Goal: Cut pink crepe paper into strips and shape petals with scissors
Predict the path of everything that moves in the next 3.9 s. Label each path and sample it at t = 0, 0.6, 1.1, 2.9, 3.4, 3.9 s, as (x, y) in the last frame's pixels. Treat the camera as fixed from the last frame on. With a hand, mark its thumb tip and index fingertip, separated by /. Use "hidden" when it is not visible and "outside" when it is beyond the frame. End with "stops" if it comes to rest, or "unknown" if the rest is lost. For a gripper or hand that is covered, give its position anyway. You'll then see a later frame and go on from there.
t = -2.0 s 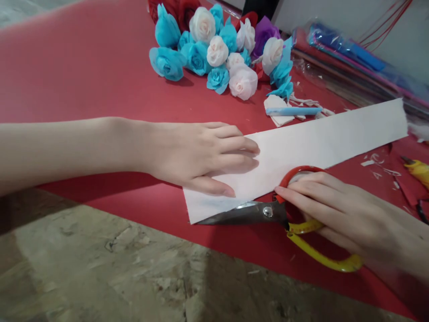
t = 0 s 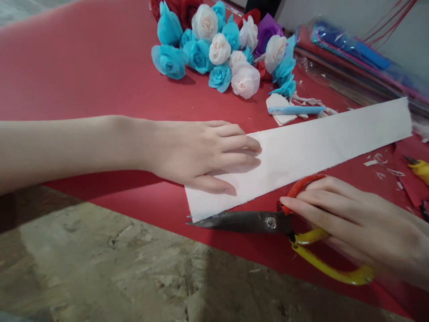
scissors with red and yellow handles: (283, 224) (280, 227) (278, 227) (331, 232) (331, 217) (361, 244)
pale pink crepe paper strip: (296, 154) (296, 154) (296, 154) (343, 139) (324, 162) hidden
left hand: (234, 191)/(258, 170) (233, 191)/(259, 171) (232, 191)/(259, 172) (368, 110)/(320, 111) (291, 122)/(284, 111) unknown
right hand: (312, 216)/(281, 205) (310, 220)/(275, 198) (303, 215)/(271, 200) (365, 251)/(353, 221) (369, 245)/(349, 205) (413, 266)/(377, 230)

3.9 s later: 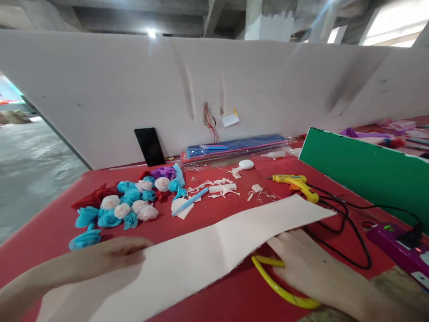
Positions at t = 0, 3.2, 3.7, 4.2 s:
scissors with red and yellow handles: (263, 263) (210, 219) stops
pale pink crepe paper strip: hidden (186, 256) (191, 255) (232, 236)
right hand: (278, 258)/(257, 247) (246, 230)/(247, 224) (288, 211)/(288, 211) (300, 146)/(300, 143)

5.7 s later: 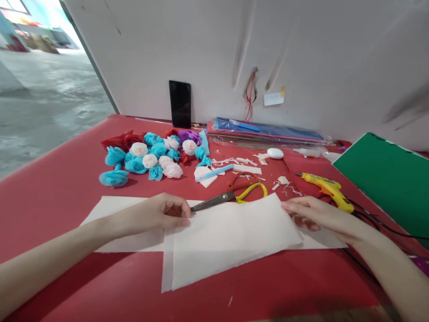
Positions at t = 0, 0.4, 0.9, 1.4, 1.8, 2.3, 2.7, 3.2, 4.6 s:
pale pink crepe paper strip: (231, 240) (232, 240) (230, 240) (229, 238) (229, 237) (235, 205) (237, 199) (240, 203) (233, 209)
left hand: (193, 224)/(185, 225) (192, 225)/(184, 227) (182, 228)/(177, 228) (176, 227)/(169, 224) (177, 226)/(170, 222) (199, 205)/(196, 212) (194, 203)/(185, 217) (202, 214)/(203, 211) (194, 199)/(199, 204)
right hand: (277, 208)/(289, 220) (273, 223)/(268, 217) (273, 220)/(265, 212) (276, 223)/(266, 212) (273, 219)/(265, 210) (283, 199)/(279, 194) (282, 202)/(279, 195) (273, 212)/(271, 200) (278, 200)/(278, 201)

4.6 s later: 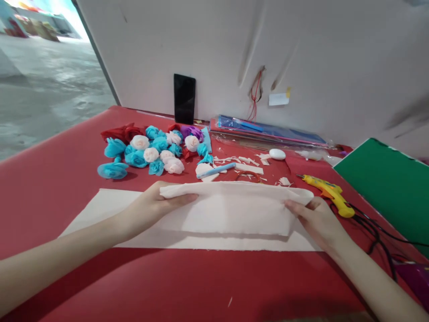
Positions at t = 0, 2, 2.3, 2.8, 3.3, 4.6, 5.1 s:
pale pink crepe paper strip: (236, 207) (214, 256) (215, 254) (215, 251) (221, 251) (230, 246) (233, 237)
right hand: (282, 201)/(281, 202) (237, 208)/(245, 218) (236, 207)/(245, 216) (254, 191)/(247, 199) (240, 196)/(235, 207) (241, 189)/(238, 196) (249, 184)/(245, 192)

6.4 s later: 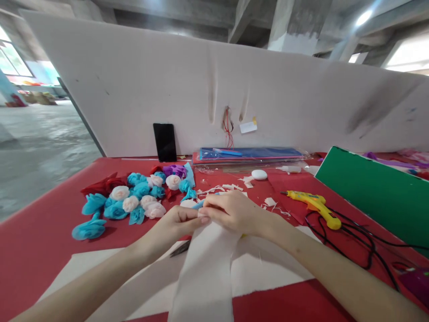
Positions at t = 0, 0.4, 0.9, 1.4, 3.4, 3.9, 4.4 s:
pale pink crepe paper strip: (206, 277) (191, 269) (238, 237) (257, 228) (157, 261) stops
left hand: (216, 222)/(210, 236) (216, 226)/(213, 239) (207, 246)/(194, 257) (212, 221)/(205, 233) (128, 256)/(108, 282) (131, 264)/(97, 290) (128, 253)/(111, 278)
right hand: (203, 210)/(210, 221) (216, 183)/(218, 196) (279, 177)/(282, 187) (316, 190)/(314, 202) unknown

